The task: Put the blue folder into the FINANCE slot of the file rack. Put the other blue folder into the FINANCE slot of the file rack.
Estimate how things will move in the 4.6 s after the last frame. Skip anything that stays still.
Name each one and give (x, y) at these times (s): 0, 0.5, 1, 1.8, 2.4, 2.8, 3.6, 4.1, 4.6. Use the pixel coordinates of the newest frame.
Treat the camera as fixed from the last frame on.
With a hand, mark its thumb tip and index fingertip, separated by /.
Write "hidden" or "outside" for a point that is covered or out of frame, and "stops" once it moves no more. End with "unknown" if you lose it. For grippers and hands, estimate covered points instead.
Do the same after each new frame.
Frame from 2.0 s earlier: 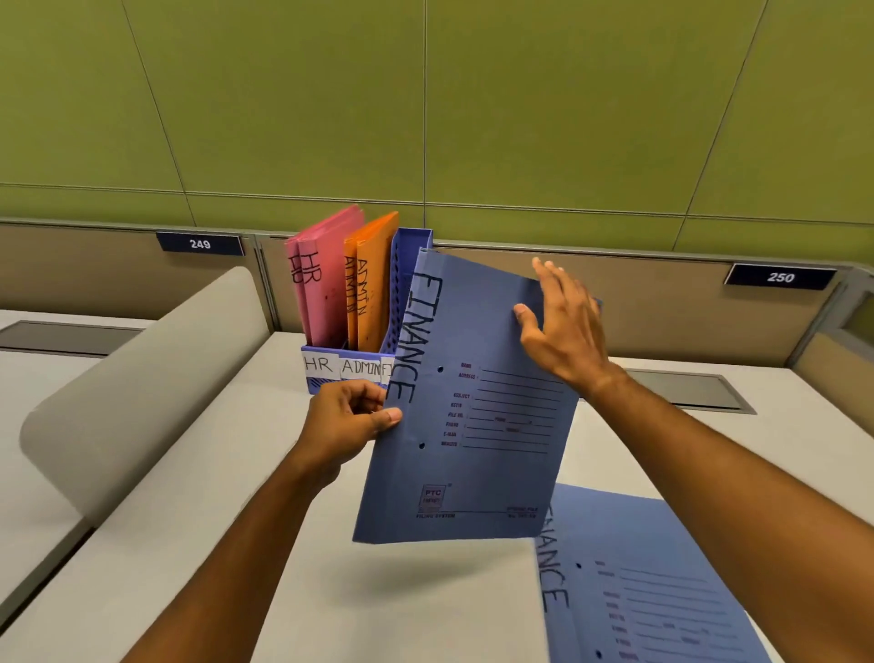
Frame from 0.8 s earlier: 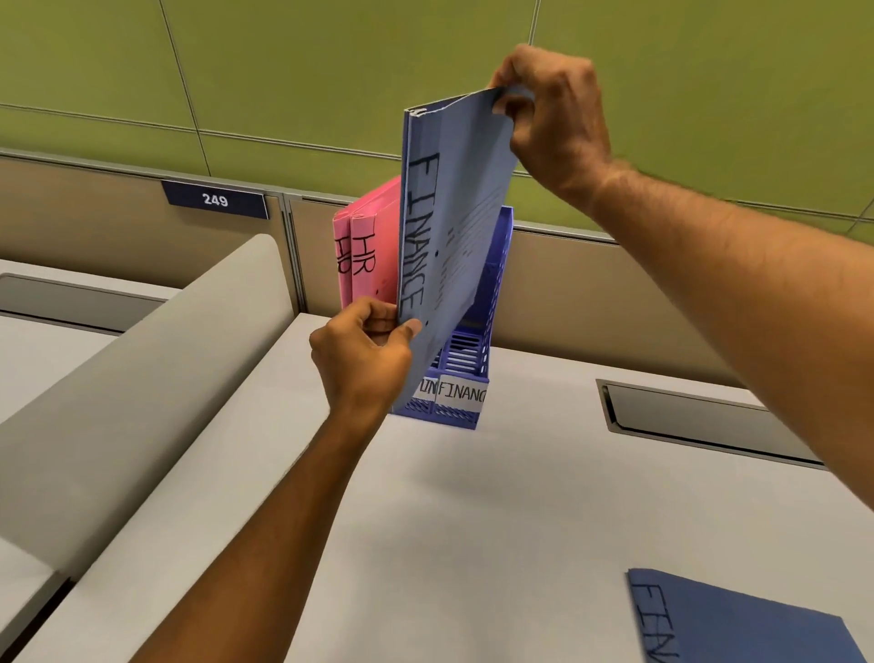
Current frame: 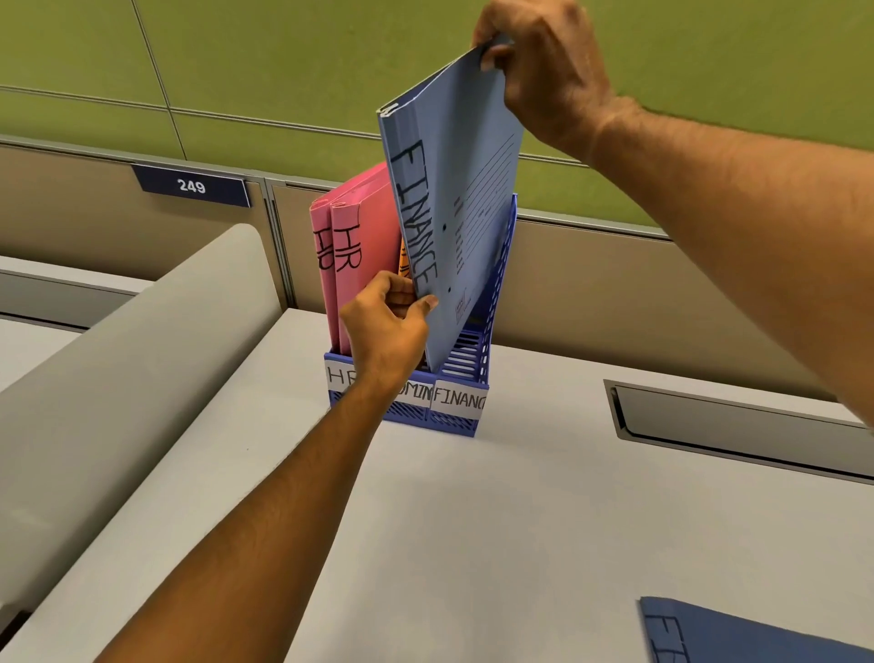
blue FINANCE folder: (457, 212) (462, 230) (478, 254) (473, 275) stops
blue FINANCE folder: (731, 640) (731, 640) (731, 640) (731, 640) (731, 640) (731, 640) outside outside outside
left hand: (436, 293)/(417, 285) (444, 310)/(428, 303) (465, 303)/(427, 255) (502, 336)/(441, 245) (567, 479)/(509, 366) (665, 662)/(597, 532) outside outside outside
right hand: (501, 39)/(485, 40) (498, 78)/(484, 77) (518, 171)/(503, 119) (499, 276)/(516, 186) (586, 433)/(632, 350) (699, 598)/(746, 500) outside outside outside

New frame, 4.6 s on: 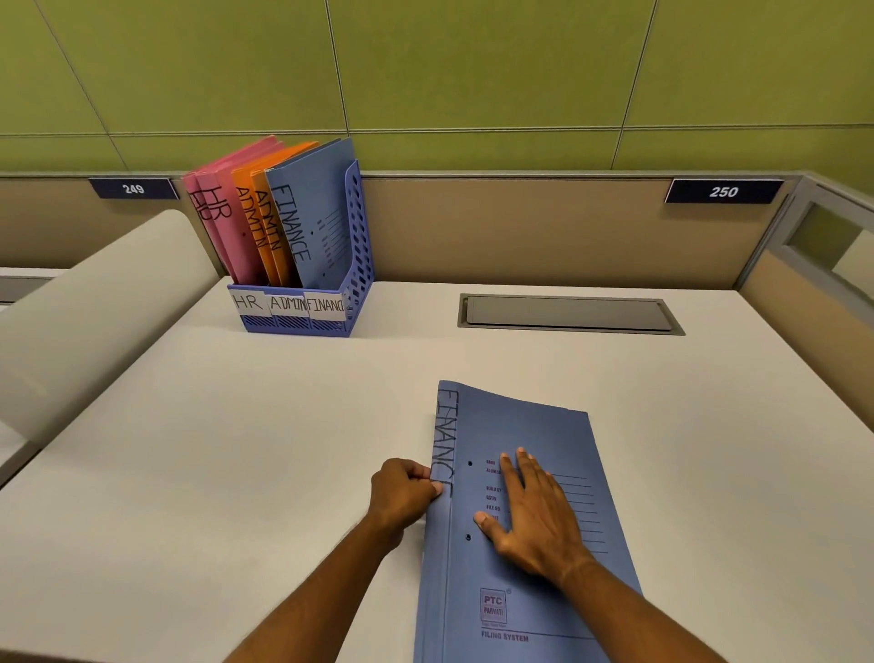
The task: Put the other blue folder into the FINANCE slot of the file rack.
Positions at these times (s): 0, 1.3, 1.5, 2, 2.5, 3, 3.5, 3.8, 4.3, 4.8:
blue FINANCE folder: (522, 530) (380, 315) (352, 291) (285, 227) (270, 191) (281, 164) (284, 167) (286, 163) (291, 181) (298, 198)
left hand: (440, 484)/(435, 483) (273, 318)/(264, 309) (243, 302)/(234, 292) (205, 268)/(191, 259) (220, 235)/(207, 230) (258, 215)/(244, 208) (271, 217)/(253, 209) (279, 217)/(260, 209) (290, 231)/(275, 221) (290, 215)/(269, 193)
right hand: (475, 511)/(508, 449) (396, 215)/(394, 171) (362, 184)/(354, 163) (280, 103)/(274, 101) (252, 70)/(248, 68) (257, 49)/(257, 50) (271, 59)/(267, 60) (281, 63)/(275, 64) (284, 85)/(279, 89) (317, 127)/(305, 122)

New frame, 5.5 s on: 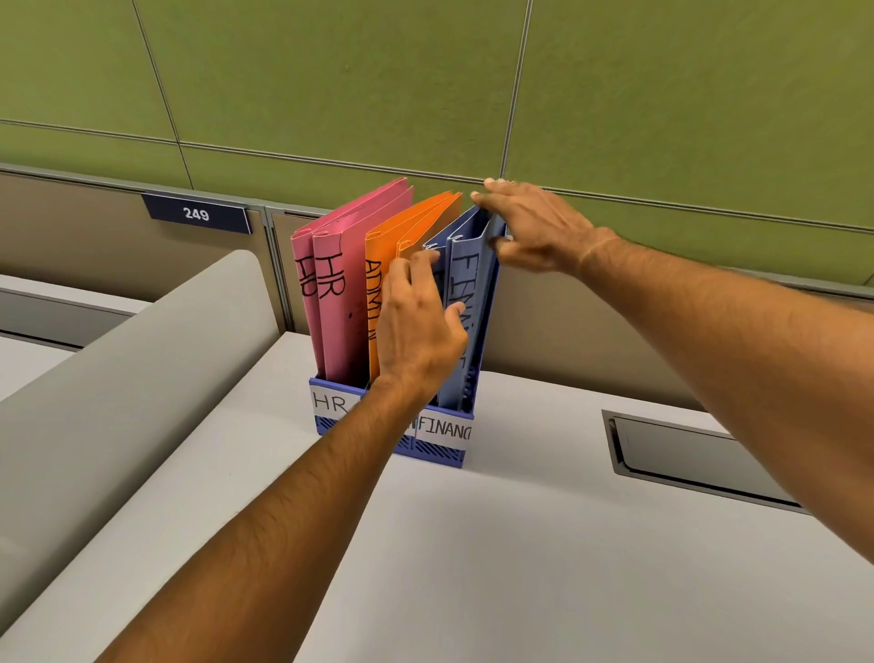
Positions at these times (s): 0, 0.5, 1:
left hand: (461, 302)/(433, 255) (481, 320)/(423, 233) (496, 328)/(444, 236)
right hand: (494, 243)/(476, 195) (477, 288)/(472, 211) (513, 316)/(519, 229)

